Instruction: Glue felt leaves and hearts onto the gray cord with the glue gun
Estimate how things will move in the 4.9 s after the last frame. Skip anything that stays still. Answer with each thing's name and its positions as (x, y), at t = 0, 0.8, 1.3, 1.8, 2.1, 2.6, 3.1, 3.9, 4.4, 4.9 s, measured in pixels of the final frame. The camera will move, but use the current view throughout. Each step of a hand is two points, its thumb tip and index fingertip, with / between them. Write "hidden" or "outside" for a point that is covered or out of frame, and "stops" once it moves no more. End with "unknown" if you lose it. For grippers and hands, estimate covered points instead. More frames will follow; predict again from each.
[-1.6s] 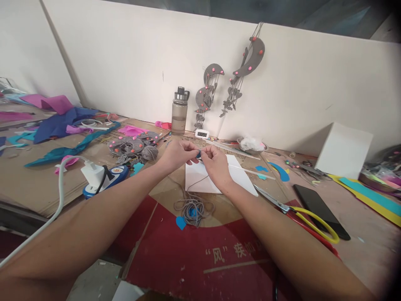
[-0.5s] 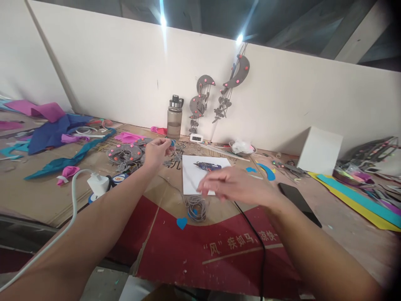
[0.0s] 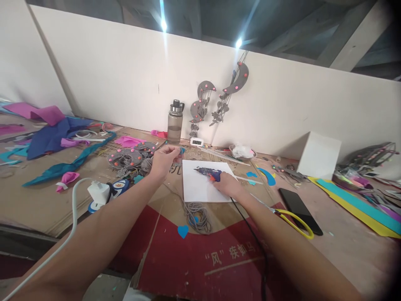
blue hot glue gun: (210, 173) (213, 154) (206, 160) (206, 161) (206, 161) (206, 161) (212, 157) (220, 167) stops
small blue felt piece: (182, 150) (185, 156) (186, 153) (187, 154) (187, 155) (187, 155) (183, 152) (192, 160) stops
left hand: (182, 149)/(180, 151) (186, 155)/(182, 158) (186, 153)/(183, 156) (187, 155)/(184, 157) (187, 156)/(184, 158) (187, 155)/(184, 158) (183, 153)/(180, 156) (189, 160)/(190, 161) stops
right hand: (214, 182)/(218, 181) (209, 167)/(210, 160) (204, 170)/(204, 168) (203, 172)/(203, 168) (203, 173)/(202, 170) (203, 173)/(203, 170) (208, 168)/(208, 167) (196, 166)/(202, 160) (198, 162)/(198, 165) (199, 162)/(200, 166)

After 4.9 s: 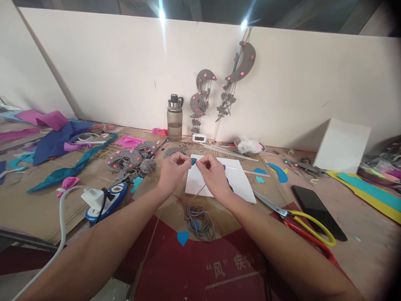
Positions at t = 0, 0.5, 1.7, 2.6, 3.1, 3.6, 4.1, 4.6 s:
blue hot glue gun: (223, 168) (223, 168) (223, 168) (223, 168) (223, 168) (223, 168) (214, 168) (217, 159)
gray cord: (199, 222) (200, 222) (199, 221) (199, 221) (199, 221) (159, 210) (193, 225) (194, 224)
small blue felt piece: (194, 161) (195, 162) (196, 168) (197, 168) (181, 156) (171, 149) (179, 151) (183, 152)
left hand: (189, 161)/(190, 163) (192, 162)/(191, 165) (195, 168)/(195, 169) (195, 168)/(196, 169) (178, 155)/(180, 157) (171, 146)/(169, 148) (178, 149)/(176, 152) (182, 151)/(180, 152)
right hand: (198, 162)/(200, 166) (198, 162)/(202, 167) (200, 166)/(198, 168) (200, 166)/(199, 168) (190, 173)/(187, 174) (156, 247)/(158, 249) (215, 175)/(222, 173) (220, 170)/(221, 169)

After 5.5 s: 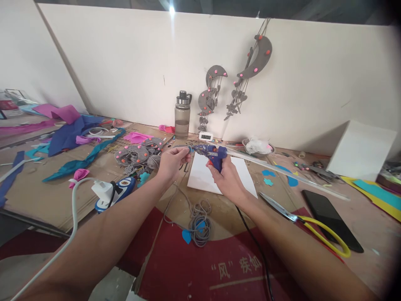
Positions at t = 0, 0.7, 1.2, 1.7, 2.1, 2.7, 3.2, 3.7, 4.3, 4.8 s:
blue hot glue gun: (213, 154) (212, 156) (212, 156) (219, 155) (221, 163) (228, 167) stops
small blue felt piece: (190, 149) (192, 151) (191, 151) (187, 148) (191, 150) (198, 154) (197, 154) (198, 156) (201, 160) (197, 158)
left hand: (192, 149)/(189, 152) (192, 150)/(190, 153) (192, 150)/(190, 153) (187, 147)/(186, 150) (191, 150)/(191, 152) (194, 155)/(197, 156) (195, 153)/(195, 156) (195, 155)/(197, 157) (202, 161)/(203, 161) (196, 159)/(196, 160)
right hand: (210, 165)/(212, 157) (210, 166)/(212, 159) (210, 166)/(211, 159) (213, 164)/(216, 160) (220, 168)/(226, 173) (198, 158)/(205, 152) (201, 155)/(202, 158) (202, 154)/(202, 157) (206, 160)/(204, 161) (202, 161)/(202, 158)

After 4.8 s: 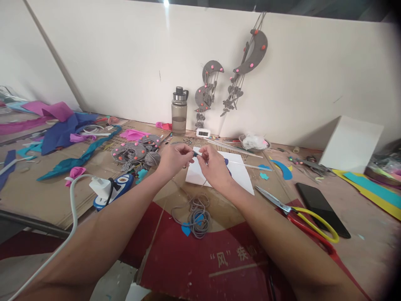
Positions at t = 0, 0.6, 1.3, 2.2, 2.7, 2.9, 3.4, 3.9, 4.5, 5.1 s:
blue hot glue gun: (226, 162) (226, 162) (226, 162) (226, 162) (220, 151) (218, 147) (211, 149) (208, 150) stops
small blue felt piece: (195, 154) (197, 153) (187, 149) (180, 141) (189, 147) stops
left hand: (193, 154)/(194, 156) (196, 153)/(195, 154) (187, 148)/(184, 149) (179, 140)/(176, 142) (188, 146)/(186, 149) stops
right hand: (200, 157)/(199, 154) (201, 153)/(204, 158) (199, 155)/(197, 159) (222, 158)/(226, 160) unknown

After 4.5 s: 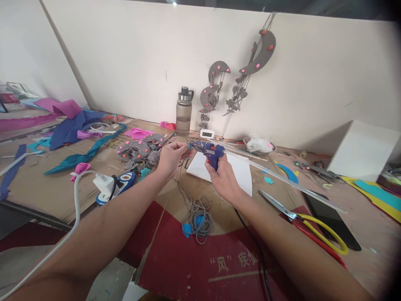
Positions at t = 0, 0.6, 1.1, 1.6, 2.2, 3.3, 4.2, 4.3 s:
blue hot glue gun: (211, 151) (212, 152) (214, 151) (220, 158) (223, 166) stops
small blue felt piece: (190, 145) (191, 146) (189, 143) (194, 146) (202, 155) (203, 159) (204, 167) (204, 168)
left hand: (191, 146)/(188, 148) (191, 145)/(188, 148) (190, 144)/(186, 147) (192, 147)/(191, 149) (199, 156)/(201, 157) (203, 156)/(201, 159) (202, 167)/(202, 168) (200, 168)/(200, 169)
right hand: (208, 163)/(209, 156) (208, 162)/(210, 155) (209, 162)/(211, 155) (221, 163)/(227, 168) (204, 158)/(209, 156) (208, 158)/(207, 160) (207, 168)/(207, 169) (207, 169)/(206, 169)

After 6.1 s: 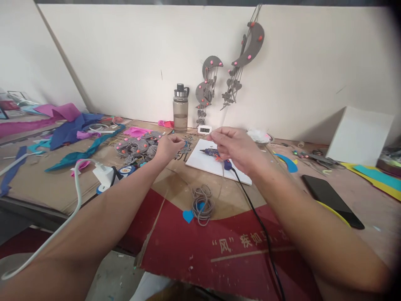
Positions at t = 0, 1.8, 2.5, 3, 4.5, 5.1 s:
blue hot glue gun: (217, 155) (220, 144) (208, 140) (207, 142) (215, 148) hidden
small blue felt piece: (186, 144) (191, 147) (186, 140) (187, 142) (187, 140) (199, 148)
left hand: (184, 144)/(184, 147) (192, 146)/(190, 148) (187, 139)/(183, 143) (188, 141)/(185, 145) (187, 139)/(185, 142) (196, 148)/(197, 148)
right hand: (209, 134)/(209, 141) (221, 155)/(221, 154) (205, 152)/(206, 144) (205, 152)/(207, 146) (216, 157)/(218, 158) (204, 147)/(209, 148)

